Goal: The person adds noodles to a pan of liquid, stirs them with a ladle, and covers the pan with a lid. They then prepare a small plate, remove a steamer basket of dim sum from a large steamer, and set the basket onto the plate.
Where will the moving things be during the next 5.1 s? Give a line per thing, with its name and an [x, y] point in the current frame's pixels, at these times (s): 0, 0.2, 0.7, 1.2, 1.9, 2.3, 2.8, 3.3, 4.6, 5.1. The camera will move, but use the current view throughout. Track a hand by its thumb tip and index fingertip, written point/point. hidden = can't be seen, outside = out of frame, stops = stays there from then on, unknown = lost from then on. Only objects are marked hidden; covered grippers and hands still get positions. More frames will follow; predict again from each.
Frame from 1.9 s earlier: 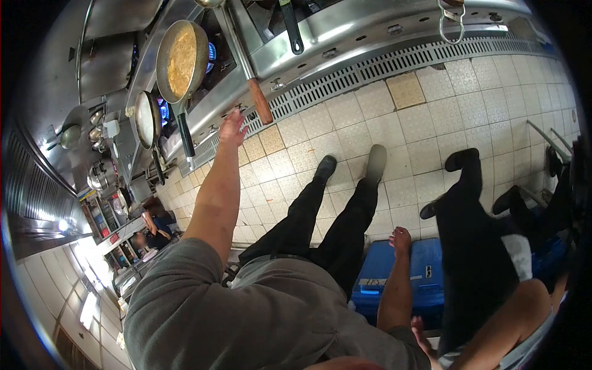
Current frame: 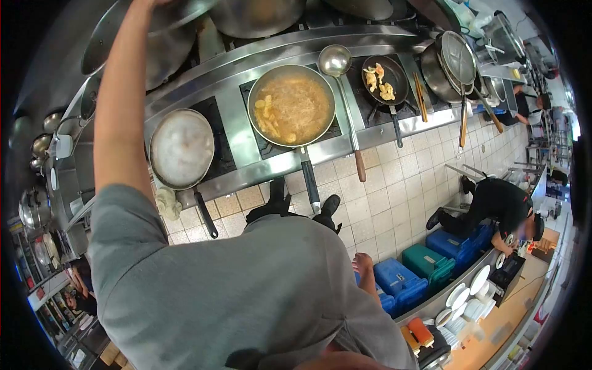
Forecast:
glass pan lid with black knob: [180, 7] [259, 53] [293, 104] stops
left hand: outside [249, 51]/[248, 34] [299, 105]/[304, 95] [358, 171]/[357, 163] [300, 249]/[294, 244] [285, 228]/[279, 222] [259, 242]/[256, 243] [258, 238]/[257, 236] [311, 268]/[304, 266] [314, 249]/[307, 244]
right hand: [356, 253]/[353, 253] [357, 246]/[355, 246] [379, 240]/[377, 239] [398, 244]/[396, 244] [387, 199]/[386, 197] [391, 249]/[388, 251] [349, 250]/[351, 245] [368, 239]/[368, 238] [395, 215]/[394, 214] [386, 226]/[385, 223]

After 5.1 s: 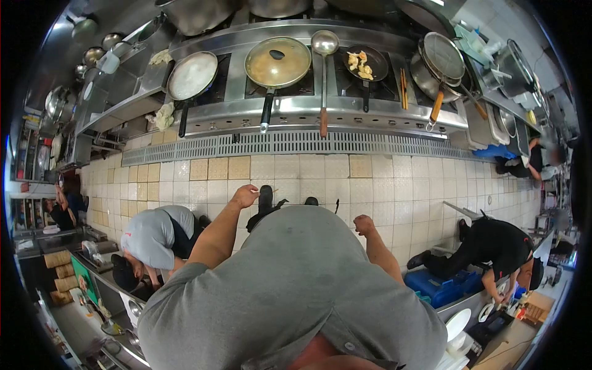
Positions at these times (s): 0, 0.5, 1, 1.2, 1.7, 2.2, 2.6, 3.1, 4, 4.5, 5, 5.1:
left hand: [259, 192]/[256, 189] [253, 199]/[250, 196] [254, 198]/[251, 196] [255, 199]/[252, 197] [254, 202]/[251, 199] [253, 204]/[250, 202] [254, 204]/[251, 201] [247, 205]/[244, 202] [161, 203]/[163, 202] [141, 197]/[145, 194] [119, 176]/[121, 176] [112, 176]/[113, 176]
right hand: [352, 221]/[353, 219] [356, 216]/[356, 215] [353, 213]/[352, 213] [352, 216]/[352, 215] [351, 213]/[351, 213] [351, 213]/[351, 214] [351, 213]/[351, 217] [349, 219]/[354, 219] [218, 180]/[224, 182] [129, 106]/[131, 105] [85, 138]/[86, 139] [86, 139]/[88, 139]

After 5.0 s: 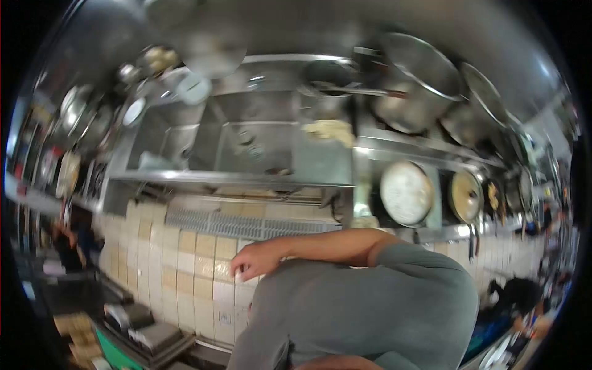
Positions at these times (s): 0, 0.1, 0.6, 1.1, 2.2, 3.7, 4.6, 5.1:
domed steel steamer lid: [78, 105] [78, 105] [78, 105] [78, 105] [79, 109] [54, 118] stops
white cloth: hidden hidden hidden hidden [74, 97] [47, 123] [49, 121] [47, 117]
bamboo basket of dumplings: hidden hidden hidden hidden hidden [75, 110] [80, 84] [124, 99]
left hand: [254, 296]/[250, 292] [232, 292]/[228, 289] [196, 282]/[195, 280] [139, 250]/[143, 253] [71, 92]/[70, 89] [48, 111]/[47, 105] stops
right hand: [245, 275]/[236, 270] [224, 264]/[219, 258] [165, 171]/[166, 169] [167, 93]/[167, 95] [154, 94]/[159, 97] [134, 95]/[139, 93] [85, 75]/[87, 74] [127, 91]/[129, 94]

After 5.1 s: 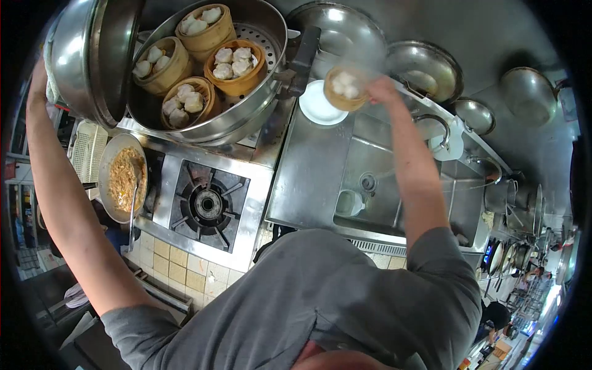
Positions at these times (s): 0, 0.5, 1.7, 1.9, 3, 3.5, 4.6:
domed steel steamer lid: [91, 57] [91, 50] [103, 44] [102, 47] [94, 78] [126, 41] [92, 82]
white cloth: [50, 65] hidden [61, 46] [60, 48] [50, 86] [55, 82] hidden
bamboo basket of dumplings: [346, 87] [326, 97] [325, 101] [328, 117] [313, 181] stops
bamboo basket of dumplings: [205, 28] [205, 28] [205, 28] [205, 28] [205, 28] [205, 28] [344, 150]
small white plate: [322, 103] [323, 104] [323, 106] [325, 122] [314, 179] stops
right hand: [364, 82]/[367, 89] [342, 110]/[343, 114] [338, 115]/[341, 113] [344, 132]/[345, 126] [406, 132]/[404, 130] [242, 4]/outside [370, 174]/[363, 165]

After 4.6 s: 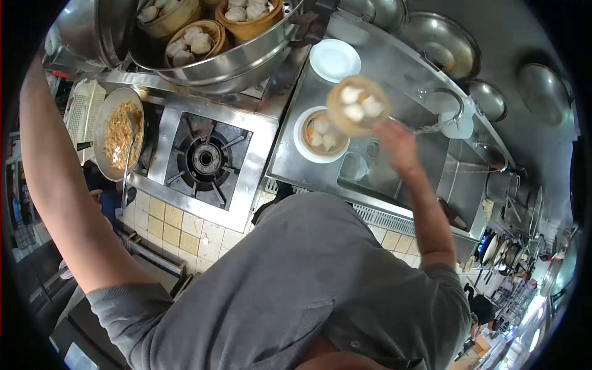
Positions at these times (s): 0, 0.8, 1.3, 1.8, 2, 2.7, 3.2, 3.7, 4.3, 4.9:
domed steel steamer lid: [92, 30] [90, 31] [100, 13] outside outside outside [217, 14] [219, 15] outside outside
bamboo basket of dumplings: [358, 105] [328, 131] stops
bamboo basket of dumplings: [165, 13] [165, 13] [165, 13] [165, 13] outside outside [361, 126] [332, 130] stops
right hand: [383, 133]/[377, 123] [407, 126]/[405, 125] unknown

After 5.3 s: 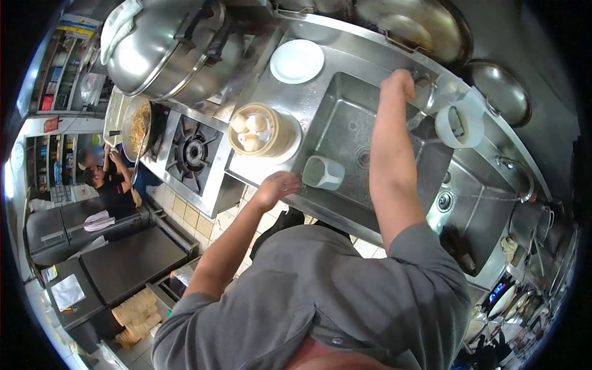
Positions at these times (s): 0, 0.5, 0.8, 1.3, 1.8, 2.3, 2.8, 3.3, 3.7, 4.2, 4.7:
bamboo basket of dumplings: [284, 136] [284, 137] [297, 157] [307, 166] [241, 175] [244, 190] [258, 173] [328, 240] [381, 346] hidden hidden
bamboo basket of dumplings: [276, 134] [276, 135] [292, 154] [297, 167] [231, 179] [232, 196] [246, 180] [323, 244] [385, 348] hidden hidden
bamboo basket of dumplings: [254, 130] [255, 128] [282, 141] [270, 161] [203, 181] [204, 203] [222, 178] [312, 255] [391, 369] outside outside
small white plate: [278, 140] [278, 138] [296, 150] [297, 161] [233, 172] [233, 188] [252, 167] [327, 236] [382, 346] outside outside
chrome faucet handle: [405, 81] [403, 84] [403, 84] [403, 84] [403, 84] [393, 71] [401, 94] hidden hidden hidden hidden
left hand: [288, 173]/[293, 171] [236, 131]/[249, 126] [260, 133]/[277, 130] [252, 155]/[273, 153] [204, 185]/[222, 171] [207, 206]/[225, 186] [218, 177]/[241, 172] [298, 240]/[324, 249] [386, 364]/[394, 363] outside outside
right hand: [403, 73]/[400, 72] [303, 98]/[302, 97] [321, 135]/[310, 132] [349, 163]/[351, 150] [338, 170]/[342, 157] [398, 59]/[398, 76] [342, 189]/[343, 181] [291, 346]/[291, 345] [311, 354]/[310, 352] outside outside

